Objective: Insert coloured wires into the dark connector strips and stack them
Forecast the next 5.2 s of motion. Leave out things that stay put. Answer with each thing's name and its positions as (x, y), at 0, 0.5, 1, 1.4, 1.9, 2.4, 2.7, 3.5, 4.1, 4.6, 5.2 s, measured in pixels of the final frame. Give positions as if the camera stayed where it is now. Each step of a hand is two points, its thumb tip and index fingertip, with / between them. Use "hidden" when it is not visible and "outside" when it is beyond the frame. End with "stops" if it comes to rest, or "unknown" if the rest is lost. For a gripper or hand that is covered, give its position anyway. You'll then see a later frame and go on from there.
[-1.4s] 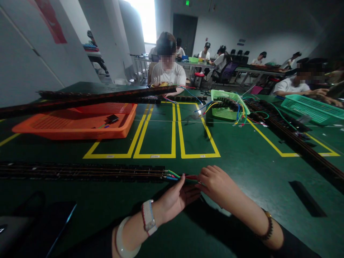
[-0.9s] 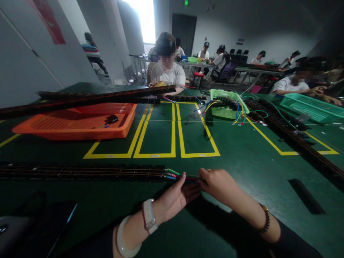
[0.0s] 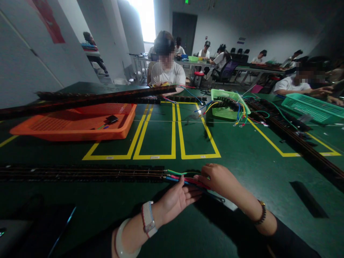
left hand: (184, 175)/(198, 184) (184, 175)/(197, 186) (185, 176)/(197, 184) (186, 176)/(199, 183) (193, 186)/(201, 193) (192, 187)/(202, 195) (192, 187)/(202, 195) (194, 188)/(204, 199) (189, 180)/(201, 187) (187, 180)/(191, 183) (186, 176)/(198, 185)
right hand: (197, 176)/(204, 178) (198, 173)/(206, 176) (198, 178)/(204, 175) (209, 188)/(196, 184) (203, 184)/(195, 185) (190, 179)/(187, 172) (188, 179)/(189, 182) (188, 180)/(188, 184) (188, 182)/(190, 184) (190, 185)/(188, 184) (200, 188)/(202, 187)

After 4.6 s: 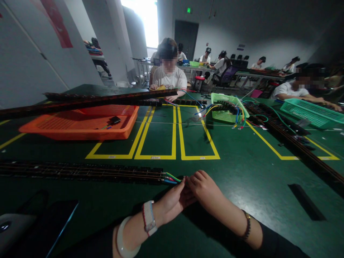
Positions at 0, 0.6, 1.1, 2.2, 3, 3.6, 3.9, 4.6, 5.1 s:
left hand: (186, 179)/(190, 183) (185, 175)/(197, 184) (186, 177)/(200, 187) (186, 177)/(197, 186) (185, 178)/(194, 185) (190, 182)/(197, 190) (192, 185)/(197, 191) (192, 186)/(197, 195) (190, 181)/(199, 188)
right hand: (189, 185)/(187, 184) (199, 188)/(201, 187) (199, 174)/(202, 178) (196, 183)/(206, 189) (195, 182)/(204, 182) (207, 183)/(200, 187) (203, 183)/(200, 186) (188, 181)/(187, 177) (185, 180)/(189, 183)

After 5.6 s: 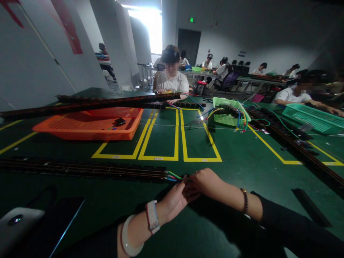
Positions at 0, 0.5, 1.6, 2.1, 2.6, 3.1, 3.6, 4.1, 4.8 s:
left hand: (188, 178)/(192, 181) (186, 176)/(192, 181) (186, 175)/(196, 183) (186, 175)/(195, 179) (187, 176)/(196, 184) (187, 177)/(195, 181) (192, 182)/(199, 187) (195, 191)/(199, 198) (195, 188)/(197, 201)
right hand: (192, 182)/(195, 184) (193, 184)/(193, 181) (195, 163)/(196, 164) (198, 181)/(209, 186) (201, 177)/(206, 178) (198, 187)/(204, 185) (211, 183)/(202, 185) (203, 185)/(201, 189) (193, 184)/(195, 183)

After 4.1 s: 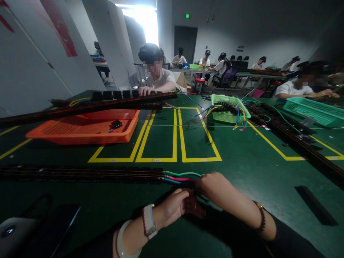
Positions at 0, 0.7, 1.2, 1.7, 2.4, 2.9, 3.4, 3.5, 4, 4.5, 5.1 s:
left hand: (194, 194)/(197, 201) (194, 191)/(195, 205) (191, 184)/(202, 196) (186, 179)/(198, 184) (186, 180)/(191, 181) (186, 178)/(193, 183) (184, 176)/(195, 182) (184, 176)/(197, 184) (184, 176)/(197, 183) (185, 177)/(196, 182) (185, 177)/(193, 185)
right hand: (201, 187)/(200, 191) (192, 185)/(194, 185) (191, 182)/(194, 185) (188, 184)/(191, 188) (191, 187)/(188, 185) (201, 185)/(199, 187) (199, 172)/(202, 172) (197, 166)/(200, 167) (196, 169)/(199, 169) (199, 180)/(205, 181) (196, 173)/(202, 173)

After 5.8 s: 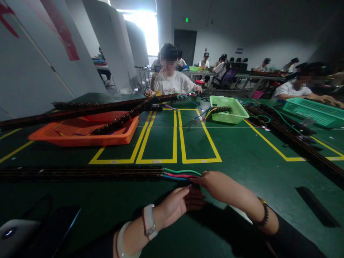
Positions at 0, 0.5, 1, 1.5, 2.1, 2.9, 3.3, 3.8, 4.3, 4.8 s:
left hand: (192, 187)/(200, 192) (194, 189)/(201, 197) (193, 189)/(200, 198) (193, 189)/(201, 199) (193, 190)/(201, 197) (183, 177)/(191, 179) (183, 178)/(191, 181) (182, 176)/(195, 185) stops
right hand: (205, 184)/(192, 185) (197, 173)/(197, 177) (186, 183)/(187, 173) (188, 186)/(188, 177) (186, 186)/(192, 186) (190, 186)/(189, 186) (193, 185)/(198, 182) (194, 185)/(201, 186) (195, 173)/(201, 175) (194, 174)/(200, 174)

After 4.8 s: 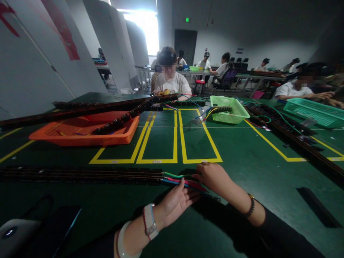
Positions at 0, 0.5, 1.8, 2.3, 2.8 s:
dark connector strip with coloured wires: (94, 176) (94, 175) (94, 175) (88, 178) (85, 178)
left hand: (185, 177)/(195, 183) (184, 177)/(195, 182) (187, 180)/(196, 184) (195, 193)/(202, 214) (208, 218)/(204, 242)
right hand: (195, 174)/(201, 174) (197, 182)/(203, 185) (204, 189)/(191, 188) (197, 182)/(194, 182) (162, 183)/(164, 169)

